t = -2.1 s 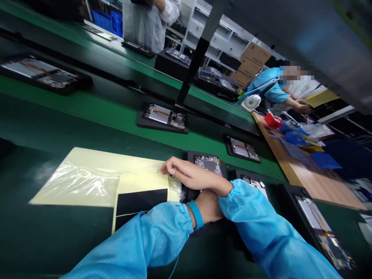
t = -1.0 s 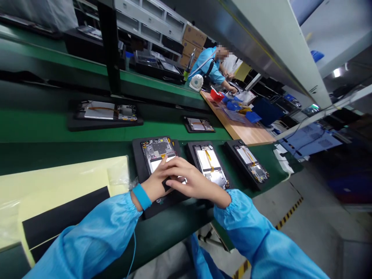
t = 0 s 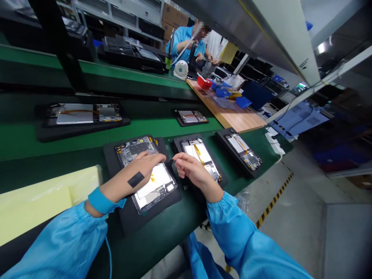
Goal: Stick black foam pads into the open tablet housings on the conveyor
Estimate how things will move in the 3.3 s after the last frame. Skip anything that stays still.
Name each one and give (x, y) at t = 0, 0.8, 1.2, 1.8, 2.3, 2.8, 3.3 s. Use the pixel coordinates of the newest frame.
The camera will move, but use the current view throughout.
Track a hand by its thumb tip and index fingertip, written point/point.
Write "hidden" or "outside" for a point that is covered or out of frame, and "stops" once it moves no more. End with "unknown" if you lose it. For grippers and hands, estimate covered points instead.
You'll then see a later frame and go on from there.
small black adhesive pad: (171, 160) (166, 161) (165, 160) stops
black adhesive foam strip: (135, 179) (134, 177) (135, 179) (132, 180) (131, 181) (131, 183) (133, 189)
right hand: (175, 162)/(174, 162) (168, 160)/(168, 162) (166, 160)/(167, 161) (166, 156)/(168, 163) (165, 156)/(166, 162) (164, 158)/(165, 163) (159, 163)/(163, 159)

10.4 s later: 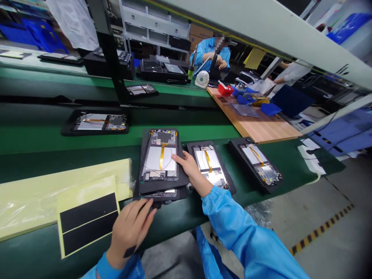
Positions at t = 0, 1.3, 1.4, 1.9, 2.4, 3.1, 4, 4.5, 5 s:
black adhesive foam strip: (130, 251) (127, 198) (127, 199) (127, 200) (129, 200) (129, 201) (163, 181) (175, 172) (179, 175)
small rectangular speaker module: hidden (176, 179) (171, 180) (167, 179) (169, 178) hidden hidden (168, 180) (168, 180)
left hand: (149, 204)/(153, 196) (154, 183)/(166, 180) (153, 182)/(164, 178) (152, 184)/(165, 178) (155, 182)/(166, 178) (153, 190)/(167, 179) (164, 182)/(165, 186) (159, 171)/(162, 163) (161, 176)/(174, 166)
right hand: (171, 154)/(174, 153) (176, 181)/(175, 178) (173, 182)/(170, 180) (170, 179)/(165, 180) (171, 181)/(167, 179) (137, 196)/(134, 202) (166, 175)/(169, 181) (182, 172)/(180, 174) (190, 170)/(182, 175)

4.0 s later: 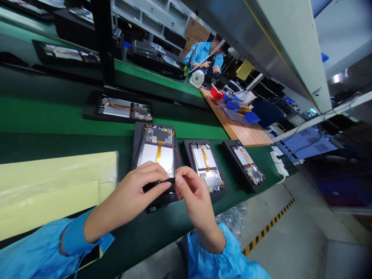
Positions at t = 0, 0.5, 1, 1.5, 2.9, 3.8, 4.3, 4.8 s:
black adhesive foam strip: (169, 181) (180, 170) (181, 174) (180, 172) (174, 174) stops
black adhesive foam strip: hidden (159, 158) hidden hidden (176, 163) hidden hidden hidden
left hand: (170, 183)/(170, 188) (162, 169)/(162, 160) (160, 175)/(177, 163) (154, 179)/(172, 167) (169, 174)/(177, 165) (170, 174)/(176, 166) (167, 173)/(173, 171) (163, 174)/(175, 168)
right hand: (176, 174)/(176, 181) (189, 171)/(184, 173) (193, 169)/(186, 174) (194, 167)/(185, 172) (186, 171)/(174, 177) (173, 175)/(171, 178) stops

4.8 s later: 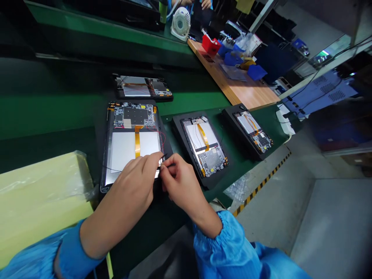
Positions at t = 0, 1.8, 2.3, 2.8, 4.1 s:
black adhesive foam strip: (160, 167) hidden hidden hidden (156, 174)
black adhesive foam strip: hidden (153, 177) (195, 215) (186, 138) (166, 144)
left hand: (148, 169)/(163, 157) (140, 187)/(153, 175) (103, 245)/(123, 202) (155, 167)/(175, 165) (164, 129)/(158, 136)
right hand: (162, 169)/(164, 171) (158, 187)/(151, 167) (210, 236)/(197, 257) (189, 145)/(188, 142) (172, 167)/(172, 161)

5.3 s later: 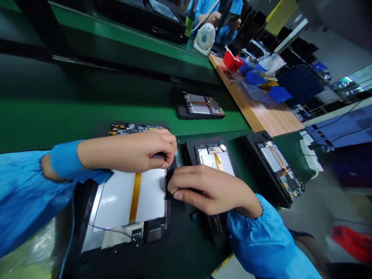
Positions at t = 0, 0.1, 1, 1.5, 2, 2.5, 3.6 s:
open tablet on black foam tray: (134, 188) (134, 188) (134, 188) (134, 188) (134, 188) (134, 188) (137, 179)
small rectangular speaker module: (154, 235) (154, 235) (154, 235) (154, 235) (154, 235) (154, 235) (156, 227)
right hand: (177, 195)/(176, 204) (174, 190)/(171, 197) (175, 195)/(170, 203) (169, 182)/(162, 186) (165, 182)/(164, 184) (166, 173)/(169, 174) (174, 205)/(172, 174)

